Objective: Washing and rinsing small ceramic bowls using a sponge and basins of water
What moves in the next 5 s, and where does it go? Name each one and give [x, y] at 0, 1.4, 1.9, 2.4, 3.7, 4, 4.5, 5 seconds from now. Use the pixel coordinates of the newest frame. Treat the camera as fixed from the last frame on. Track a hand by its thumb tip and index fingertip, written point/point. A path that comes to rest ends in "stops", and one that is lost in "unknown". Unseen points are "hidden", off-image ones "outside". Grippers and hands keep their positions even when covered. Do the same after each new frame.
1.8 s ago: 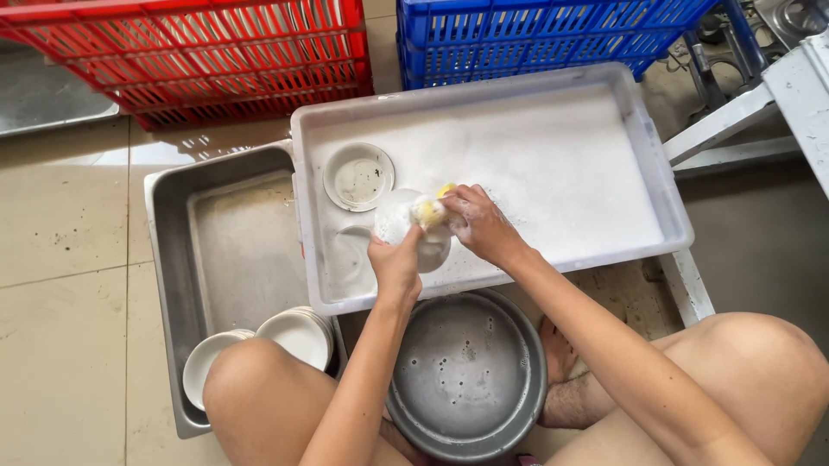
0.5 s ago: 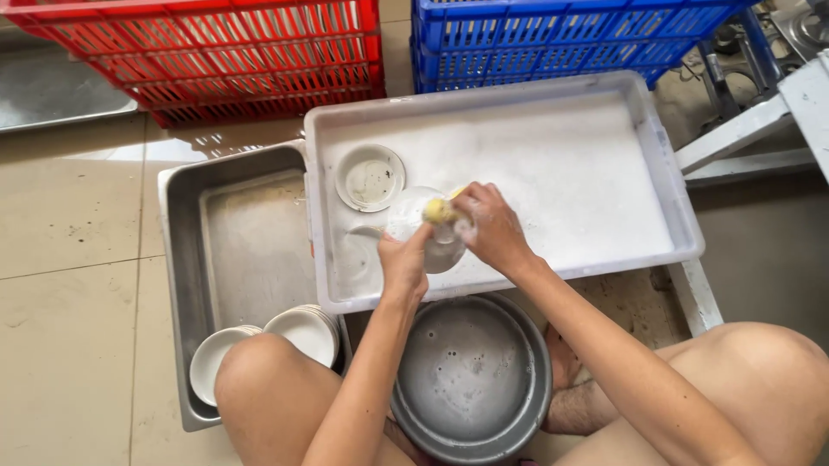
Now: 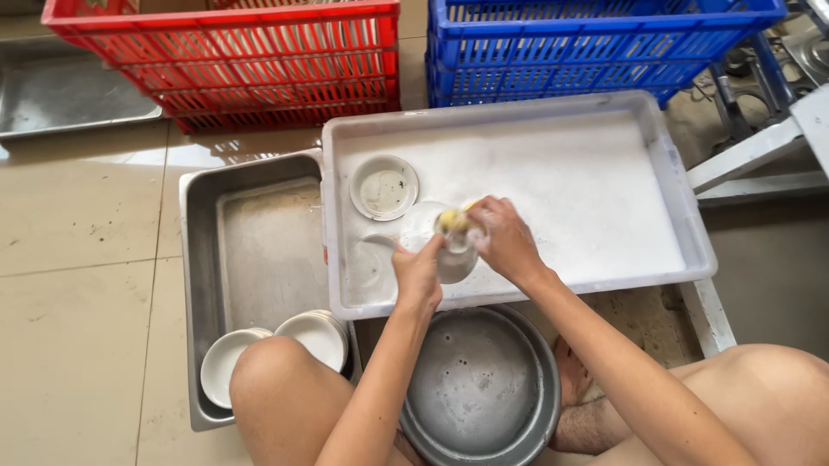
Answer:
small white ceramic bowl: [438, 242] [435, 231] [424, 220] [450, 229] [440, 227] [439, 220] stops
yellow sponge: [456, 219] [469, 195] [478, 211] [501, 200] [486, 206] [492, 216] [490, 221] [492, 209]
left hand: [453, 243]/[432, 229] [439, 222]/[422, 214] [408, 213]/[398, 210] [439, 218]/[424, 208] [431, 219]/[412, 217] [428, 215]/[416, 219] [430, 213]/[419, 207] [432, 213]/[415, 207]
right hand: [472, 236]/[466, 224] [478, 213]/[474, 200] [477, 204]/[475, 196] [496, 210]/[504, 189] [477, 216]/[484, 202] [490, 214]/[495, 198] [483, 212]/[492, 204] [482, 209]/[493, 200]

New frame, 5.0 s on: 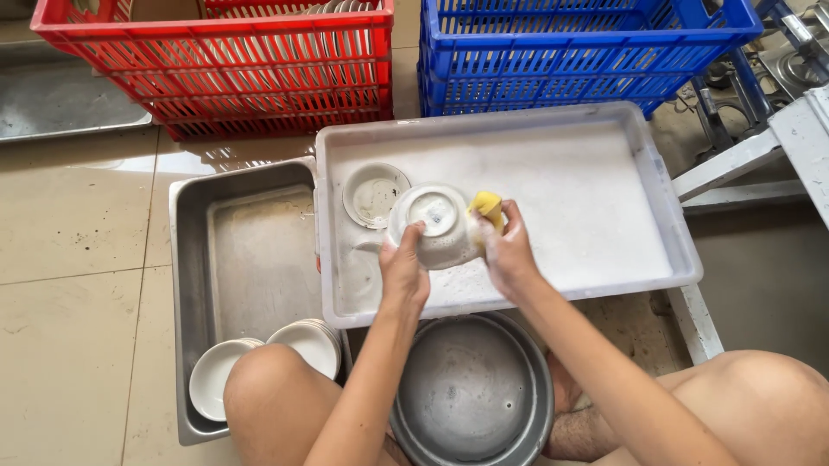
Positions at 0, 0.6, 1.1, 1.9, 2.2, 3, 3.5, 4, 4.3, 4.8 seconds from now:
small white ceramic bowl: [434, 225] [423, 215] [422, 205] [440, 239] [419, 223] [441, 244] [434, 240] [413, 237] [390, 221] [423, 252]
yellow sponge: [486, 216] [493, 205] [500, 202] [490, 228] [456, 242] [490, 233] [476, 237] [461, 240] [462, 247] [511, 280]
left hand: [427, 218]/[410, 213] [410, 213]/[400, 209] [420, 212]/[398, 200] [439, 230]/[416, 223] [417, 220]/[397, 216] [425, 211]/[415, 215] [415, 215]/[411, 221] [398, 216]/[381, 228] [362, 213]/[357, 230] [432, 237]/[407, 238]
right hand: [476, 216]/[487, 207] [509, 182]/[505, 180] [529, 182]/[497, 182] [479, 220]/[467, 227] [464, 224]/[452, 226] [476, 231]/[461, 231] [470, 221]/[453, 229] [461, 221]/[443, 239] [471, 221]/[454, 241] [515, 217]/[522, 217]

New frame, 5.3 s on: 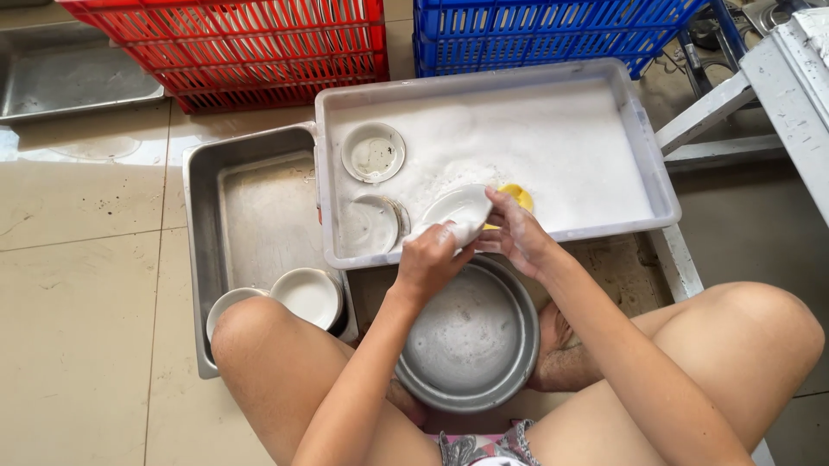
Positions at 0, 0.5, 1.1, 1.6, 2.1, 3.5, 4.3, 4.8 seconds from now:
small white ceramic bowl: [455, 216] [476, 289] [462, 320] [449, 328] [452, 331] [441, 305] stops
left hand: [479, 242]/[456, 245] [422, 251]/[417, 233] [443, 311]/[430, 317] [426, 318]/[420, 322] [432, 329]/[433, 326] [422, 301]/[421, 300] stops
right hand: [488, 189]/[469, 203] [502, 286]/[497, 265] [476, 316]/[480, 298] [484, 321]/[487, 329] [461, 300]/[453, 295] [457, 307]/[447, 304] [464, 302]/[454, 290] [469, 325]/[466, 324]

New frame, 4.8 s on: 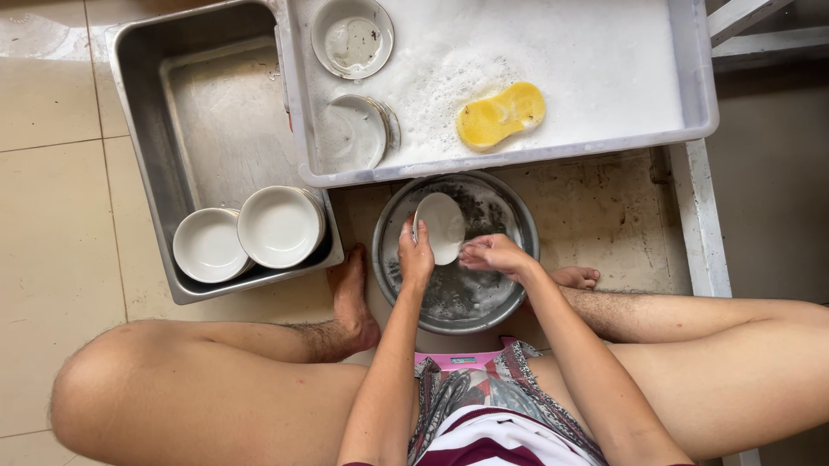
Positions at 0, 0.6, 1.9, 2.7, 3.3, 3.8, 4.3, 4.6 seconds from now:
small white ceramic bowl: [439, 228] [439, 229] [442, 236] [442, 233] [442, 236] stops
left hand: [418, 220]/[414, 214] [418, 221]/[416, 215] [426, 222]/[424, 214] [423, 221]/[420, 215] [426, 222]/[425, 215] [423, 237]/[424, 237] stops
right hand: [465, 249]/[461, 247] [453, 250]/[451, 251] [471, 220]/[464, 217] [479, 245]/[479, 244] [477, 235]/[478, 236] [467, 232]/[465, 227] [456, 232]/[452, 222] [471, 261]/[479, 262]

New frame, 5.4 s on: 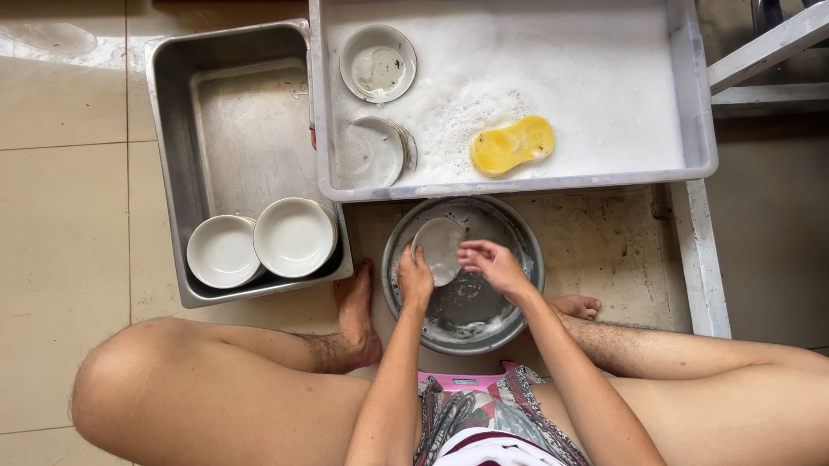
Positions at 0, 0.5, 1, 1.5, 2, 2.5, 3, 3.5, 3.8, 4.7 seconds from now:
small white ceramic bowl: [439, 251] [439, 254] [444, 259] [440, 249] [455, 268] [446, 252] [442, 238] [448, 250] [452, 259] [449, 253]
left hand: [417, 247]/[419, 240] [418, 249]/[418, 243] [419, 251]/[421, 257] [417, 245]/[414, 240] [439, 250]/[440, 248] [426, 251]/[425, 236] [417, 241]/[421, 223] [433, 253]/[452, 242] [439, 267]/[462, 258] [442, 249]/[449, 250]
right hand: [468, 254]/[463, 244] [475, 258]/[461, 251] [476, 284]/[475, 287] [491, 280]/[491, 280] [490, 245]/[484, 239] [466, 258]/[459, 244] [470, 288]/[470, 287] [506, 237]/[498, 237] [478, 256]/[474, 266] [467, 284]/[464, 287]

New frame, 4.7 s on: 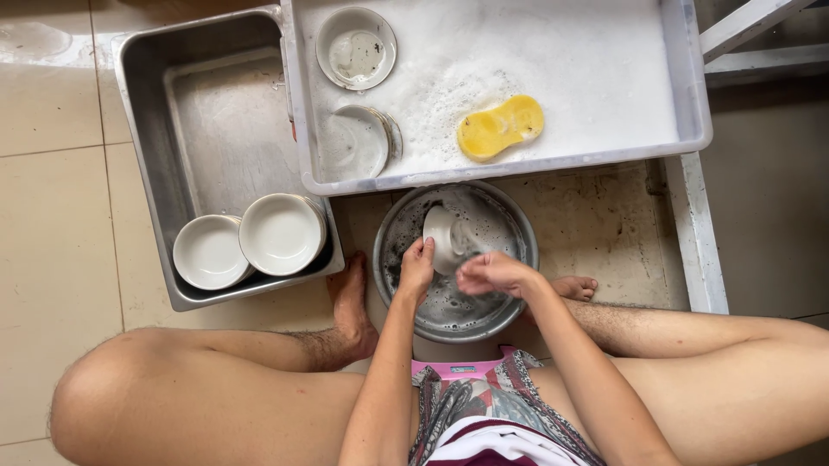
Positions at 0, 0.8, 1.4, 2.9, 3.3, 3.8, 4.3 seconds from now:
small white ceramic bowl: [442, 239] [450, 226] [452, 226] [429, 223] stops
left hand: [434, 236]/[442, 237] [438, 237]/[445, 235] [440, 235]/[447, 234] [415, 224]/[422, 221] stops
right hand: [460, 271]/[457, 274] [475, 232]/[465, 225] [485, 258]/[486, 259] [463, 263]/[450, 267] [474, 263]/[471, 265] [473, 256]/[469, 259] [477, 223]/[466, 214]

